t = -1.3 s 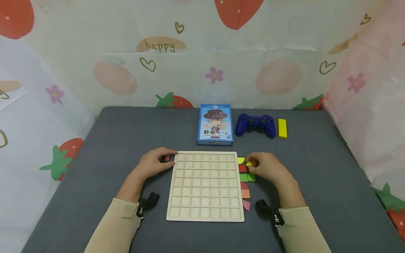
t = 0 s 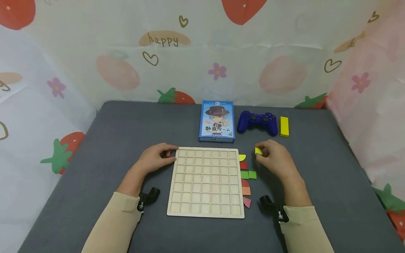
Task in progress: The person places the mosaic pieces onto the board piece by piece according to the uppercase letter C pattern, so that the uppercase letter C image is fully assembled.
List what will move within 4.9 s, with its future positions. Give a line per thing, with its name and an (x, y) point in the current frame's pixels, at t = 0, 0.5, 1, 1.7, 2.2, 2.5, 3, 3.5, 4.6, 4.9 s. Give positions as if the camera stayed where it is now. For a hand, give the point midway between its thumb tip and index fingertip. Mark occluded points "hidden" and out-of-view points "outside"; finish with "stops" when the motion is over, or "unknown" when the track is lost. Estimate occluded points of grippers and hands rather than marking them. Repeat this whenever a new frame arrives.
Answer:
yellow quarter-circle tile: (258, 151) (251, 145) (234, 147) (216, 161) stops
red square tile: (244, 166) (244, 166) (244, 166) (244, 166) (244, 166) (244, 166) (244, 166) (244, 166) (243, 148) (226, 148)
right hand: (250, 150) (243, 144) (227, 146) (211, 158) (211, 160) (211, 159) (231, 148) (239, 160) (240, 148) (224, 148)

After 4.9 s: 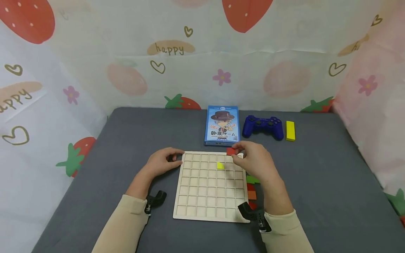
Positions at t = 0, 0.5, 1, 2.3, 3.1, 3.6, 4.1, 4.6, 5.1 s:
red square tile: (231, 152) (215, 155) (212, 164) stops
yellow quarter-circle tile: (248, 161) (248, 161) (248, 161) hidden (248, 161) (247, 161) (248, 159) (248, 159) (247, 150)
right hand: (229, 151) (213, 155) (210, 163) (214, 154) (242, 156) (244, 160) (241, 156) (243, 156) (245, 150)

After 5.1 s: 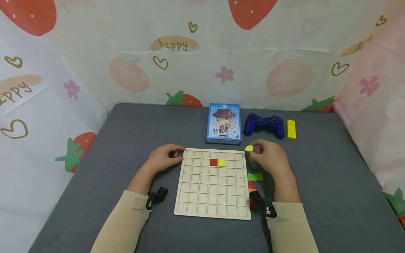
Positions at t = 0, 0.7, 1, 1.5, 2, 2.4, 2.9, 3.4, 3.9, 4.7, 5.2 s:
yellow quarter-circle tile: (249, 148) (224, 147) (209, 155) (205, 162) stops
green square tile: (259, 177) (259, 177) (259, 177) (259, 177) (259, 177) (259, 177) (259, 177) (259, 176) (260, 172) (246, 148) (215, 153)
right hand: (246, 149) (223, 147) (209, 153) (204, 160) (204, 160) (213, 151) (239, 154) (253, 173) (254, 171) (242, 148) (214, 153)

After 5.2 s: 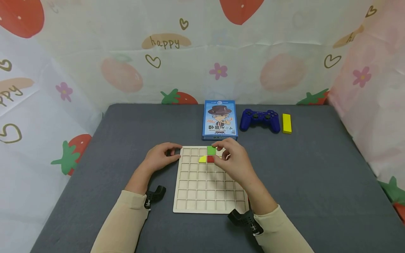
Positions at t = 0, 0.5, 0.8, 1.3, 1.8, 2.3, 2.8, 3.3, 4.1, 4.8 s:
green square tile: (211, 150) (202, 166) stops
green square tile: (249, 172) (249, 172) (249, 172) (249, 172) (249, 172) (248, 171) (250, 164) (247, 150) (217, 156) (202, 177)
right hand: (210, 150) (202, 163) (202, 164) (205, 159) (227, 155) (243, 169) (246, 163) (243, 150) (216, 155) (202, 174)

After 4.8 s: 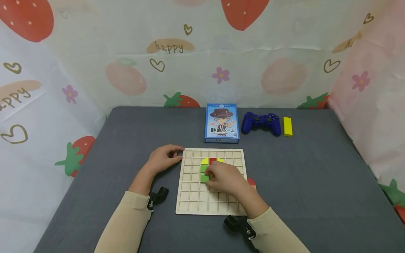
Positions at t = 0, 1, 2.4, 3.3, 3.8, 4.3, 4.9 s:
red quarter-circle tile: (251, 182) (251, 182) (250, 180) (253, 189) (251, 182) (252, 179) (255, 164)
right hand: (204, 176) (224, 161) (242, 176) (250, 181) (247, 182) (249, 179) (250, 164)

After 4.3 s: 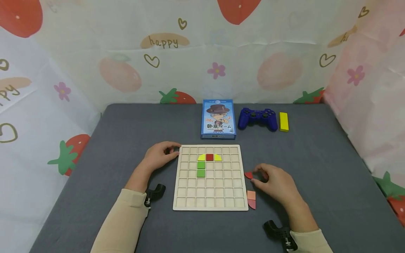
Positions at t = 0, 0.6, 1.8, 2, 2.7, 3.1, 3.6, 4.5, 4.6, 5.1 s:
red quarter-circle tile: (249, 175) (251, 161) (201, 182) stops
orange square tile: (251, 195) (251, 195) (251, 195) (251, 195) (251, 195) (251, 195) (251, 195) (251, 191) (252, 191) (253, 161)
right hand: (246, 175) (247, 160) (200, 180) (200, 181) (198, 180) (210, 168) (236, 178) (246, 186) (248, 186) (249, 161)

